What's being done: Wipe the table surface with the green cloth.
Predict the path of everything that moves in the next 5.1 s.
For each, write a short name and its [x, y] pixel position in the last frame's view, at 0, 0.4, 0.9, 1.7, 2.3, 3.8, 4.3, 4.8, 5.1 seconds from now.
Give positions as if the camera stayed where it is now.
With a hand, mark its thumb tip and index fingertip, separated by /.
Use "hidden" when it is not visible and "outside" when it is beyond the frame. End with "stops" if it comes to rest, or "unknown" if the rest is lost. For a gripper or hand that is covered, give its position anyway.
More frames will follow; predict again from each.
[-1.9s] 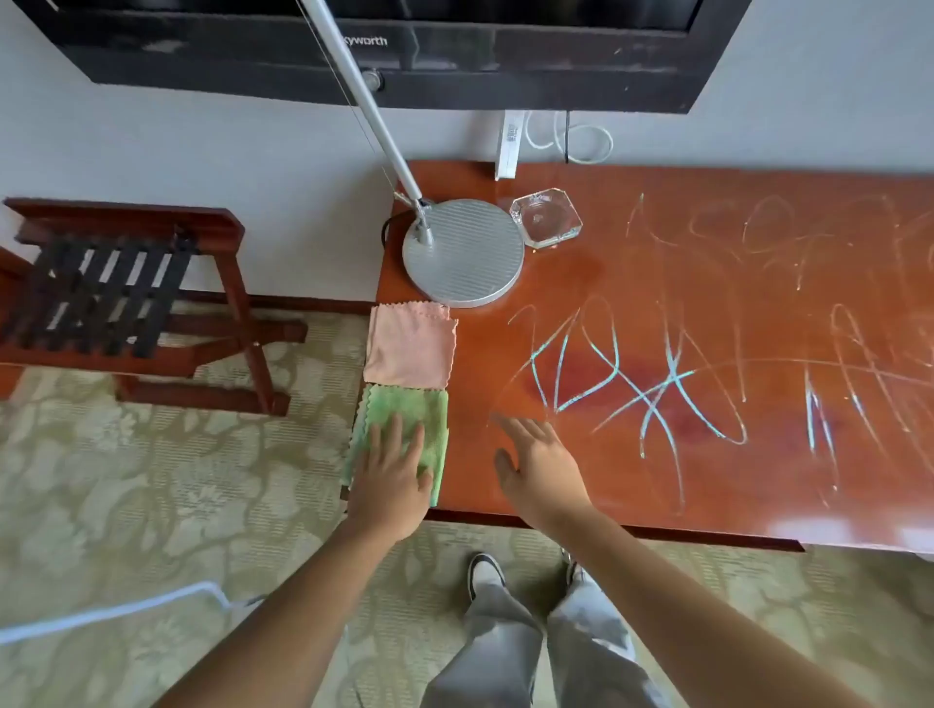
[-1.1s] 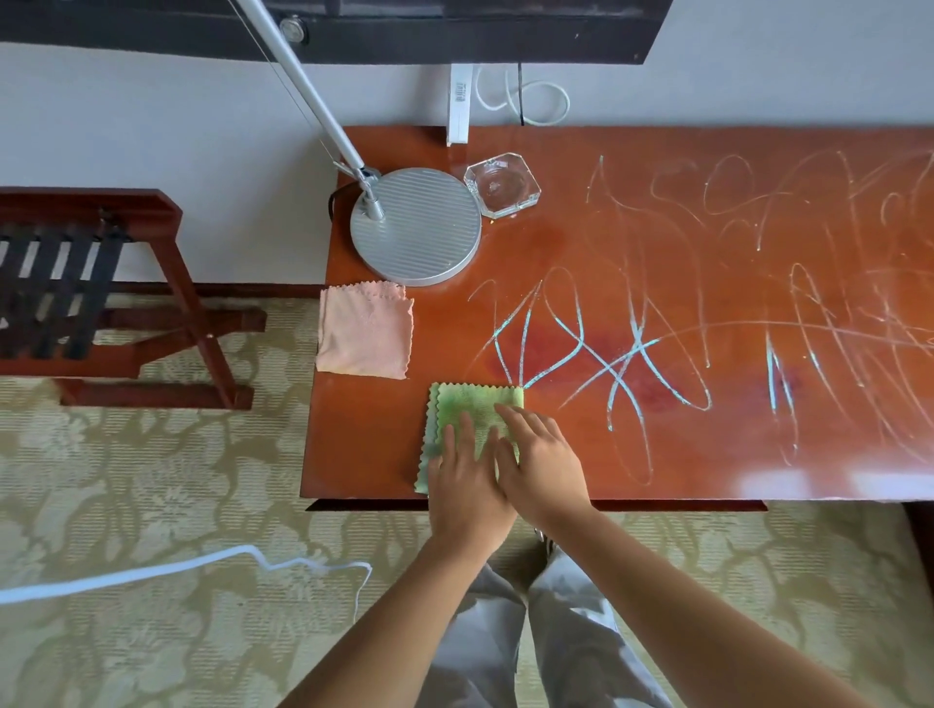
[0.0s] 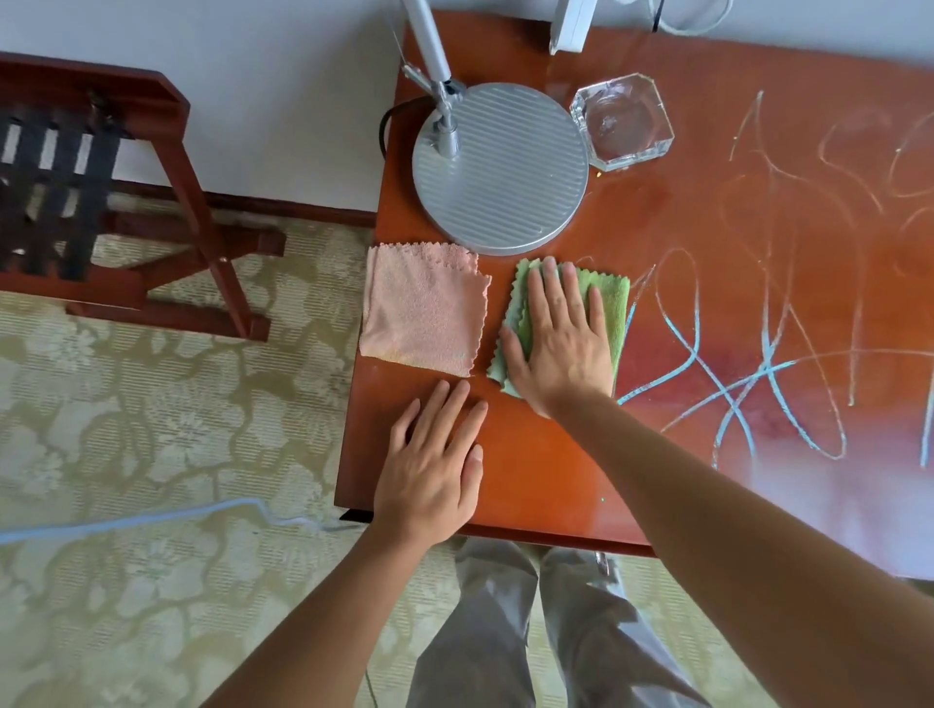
green cloth: [562, 330] [563, 339] [585, 467] [626, 384] [625, 443] [611, 267] [617, 408] [717, 466] [731, 473]
left hand: [475, 441]/[476, 399] [478, 441]/[476, 400] [496, 446]/[495, 408] [546, 420]/[546, 377] [551, 417]/[549, 376] [548, 417]/[540, 377] [543, 422]/[533, 398] [640, 428]/[635, 391] [641, 428]/[637, 386]
right hand: [509, 322]/[542, 267] [511, 337]/[540, 281] [531, 464]/[554, 404] [572, 378]/[596, 323] [573, 440]/[597, 380] [562, 260]/[585, 210] [562, 404]/[578, 348] [662, 455]/[682, 399] [673, 462]/[696, 404]

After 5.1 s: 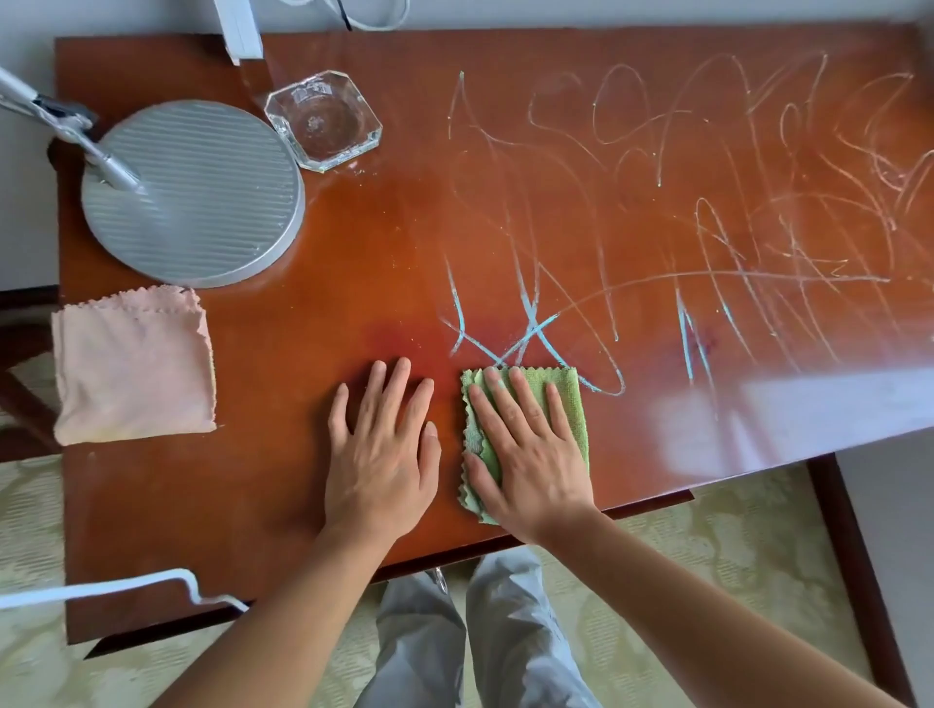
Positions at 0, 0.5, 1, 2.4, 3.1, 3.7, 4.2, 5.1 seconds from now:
green cloth: [525, 442] [499, 355] [500, 436] [465, 364] [439, 228] [559, 205] [549, 292] [596, 323]
left hand: [427, 425]/[420, 382] [427, 422]/[414, 378] [410, 401]/[410, 365] [376, 347]/[364, 315] [384, 349]/[361, 317] [470, 339]/[447, 302] stops
right hand: [471, 449]/[479, 383] [447, 359]/[456, 300] [447, 442]/[454, 378] [411, 369]/[429, 307] [392, 230]/[400, 176] [516, 200]/[526, 154] [505, 292]/[514, 241] [546, 321]/[561, 265]

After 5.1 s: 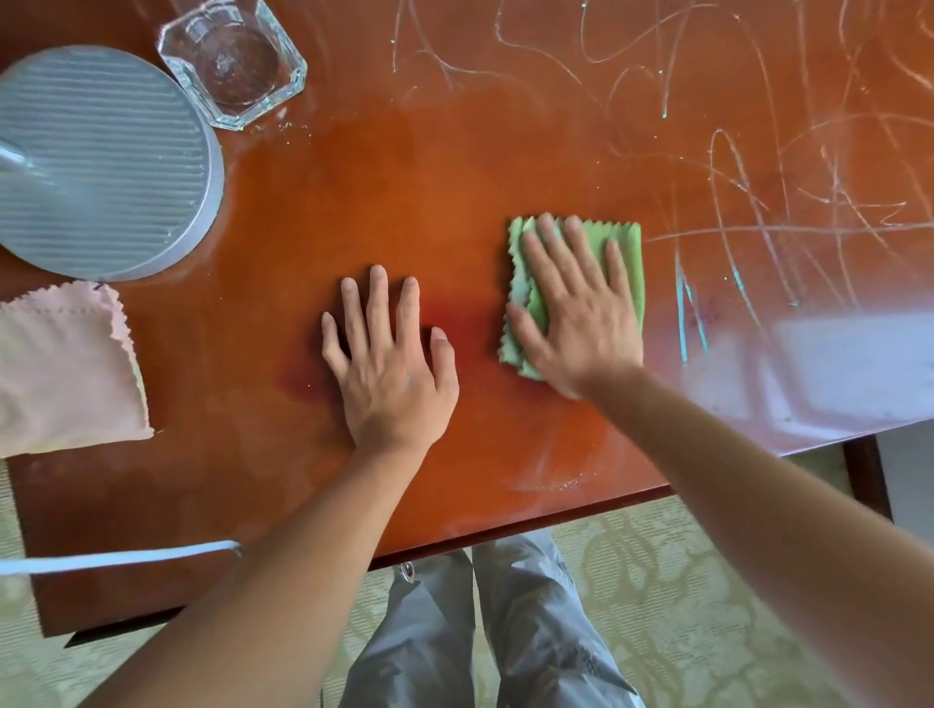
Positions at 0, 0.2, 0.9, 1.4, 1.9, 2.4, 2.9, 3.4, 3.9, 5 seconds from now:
green cloth: [574, 299] [592, 234] [571, 433] [332, 467] [280, 420] [428, 406] [579, 313] [559, 127] [555, 155] [503, 21]
left hand: [429, 330]/[399, 283] [432, 328]/[400, 281] [426, 333]/[404, 284] [196, 473]/[194, 433] [188, 478]/[184, 430] [300, 435]/[310, 393] [468, 295]/[472, 258] [464, 198]/[439, 155] stops
right hand: [515, 299]/[534, 229] [534, 231]/[558, 165] [513, 429]/[539, 360] [270, 486]/[276, 411] [220, 438]/[221, 365] [369, 413]/[383, 340] [523, 307]/[547, 241] [502, 117]/[525, 53] [499, 150]/[517, 85] [448, 12]/outside

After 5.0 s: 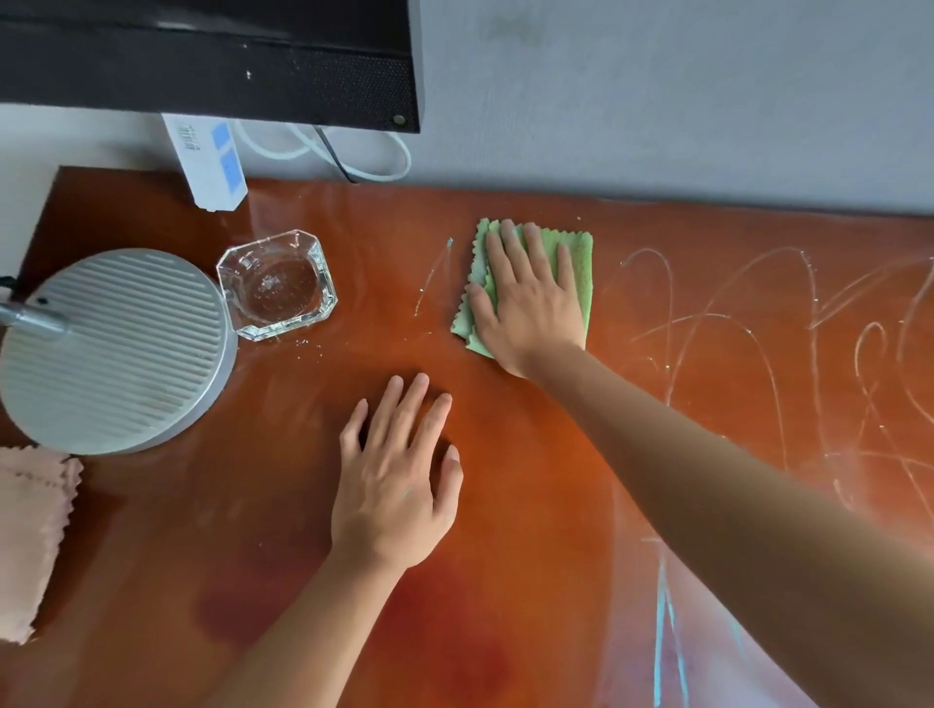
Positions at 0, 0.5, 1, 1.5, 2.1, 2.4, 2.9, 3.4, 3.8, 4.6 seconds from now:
green cloth: [525, 290] [514, 378] [551, 240] [501, 350] [473, 276] [464, 245] [414, 402] [416, 317] [415, 237] [371, 399]
left hand: [445, 443]/[438, 396] [447, 448]/[436, 402] [447, 447]/[440, 399] [447, 448]/[440, 408] [449, 448]/[436, 397] [447, 449]/[435, 403] [364, 525]/[373, 493] [348, 505]/[338, 450] [351, 507]/[340, 449] [318, 518]/[316, 476]
right hand: [474, 280]/[496, 230] [455, 371]/[476, 309] [501, 229]/[520, 184] [444, 349]/[458, 290] [419, 273]/[433, 222] [410, 243]/[422, 193] [353, 419]/[350, 352] [358, 321]/[367, 261] [362, 238]/[372, 184] [307, 407]/[330, 340]

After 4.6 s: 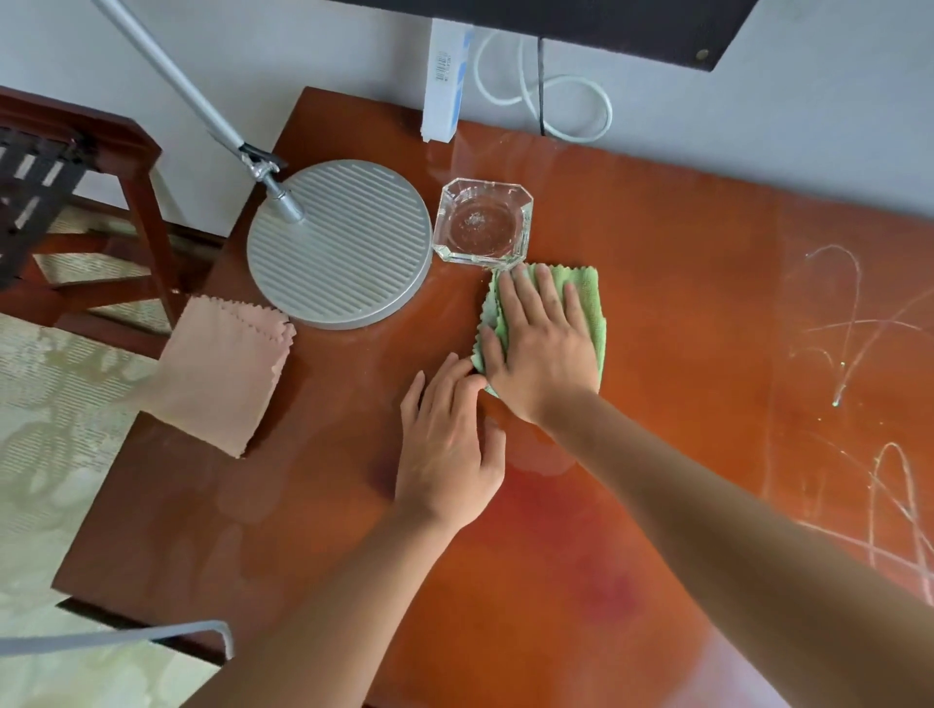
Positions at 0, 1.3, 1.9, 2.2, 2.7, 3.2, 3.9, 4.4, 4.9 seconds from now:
green cloth: [540, 331] [426, 635] outside [779, 658] [800, 548] [789, 642] [806, 425] [806, 429] [816, 435]
left hand: [484, 421]/[484, 386] [341, 618]/[358, 607] [619, 667]/[636, 612] [666, 596]/[679, 546] [668, 583]/[668, 528] [697, 558]/[705, 506] [724, 399]/[722, 362] stops
right hand: [488, 324]/[511, 272] [359, 630]/[401, 544] [668, 661]/[719, 595] [716, 616]/[765, 554] [749, 514]/[790, 458] [726, 603]/[764, 539] [757, 394]/[783, 347] [757, 404]/[781, 351] [760, 413]/[786, 358]

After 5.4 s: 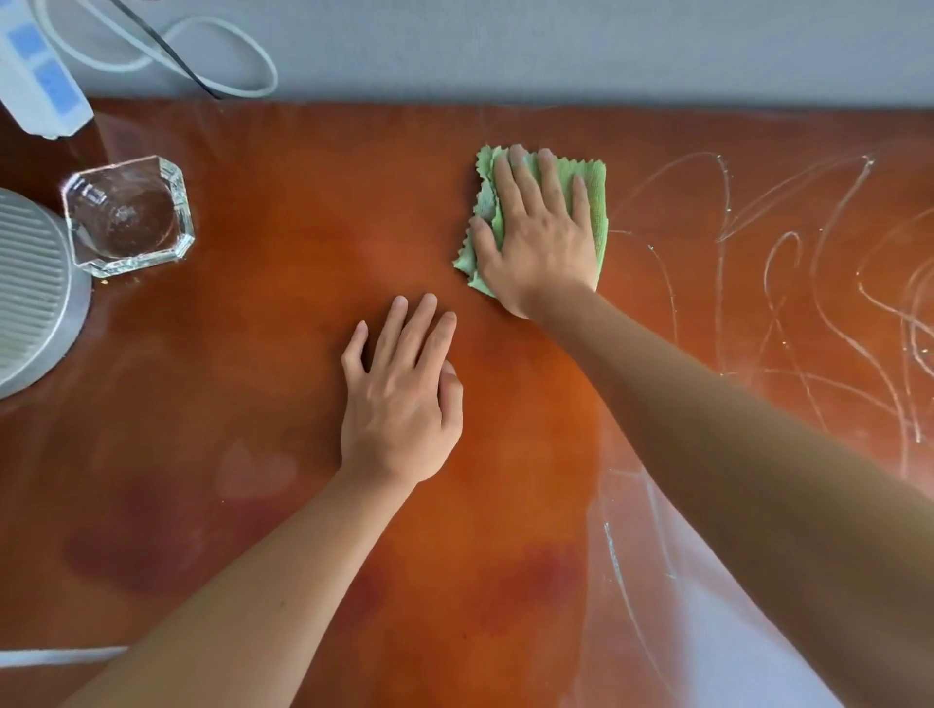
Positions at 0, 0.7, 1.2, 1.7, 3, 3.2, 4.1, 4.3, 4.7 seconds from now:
green cloth: [534, 225] [537, 219] [432, 162] [295, 176] [621, 168] [628, 244] [625, 187] [627, 208] [632, 377]
left hand: [438, 362]/[442, 315] [442, 363]/[445, 316] [452, 375]/[449, 321] [449, 388]/[458, 335] [502, 363]/[486, 316] [503, 362]/[487, 316] [503, 363]/[487, 316] [504, 363]/[488, 315] [502, 363]/[496, 327]
right hand: [479, 214]/[508, 158] [481, 211]/[511, 153] [373, 159]/[394, 98] [233, 178]/[243, 117] [572, 158]/[595, 103] [579, 234]/[601, 176] [574, 178]/[597, 122] [579, 195]/[606, 139] [579, 367]/[607, 299]

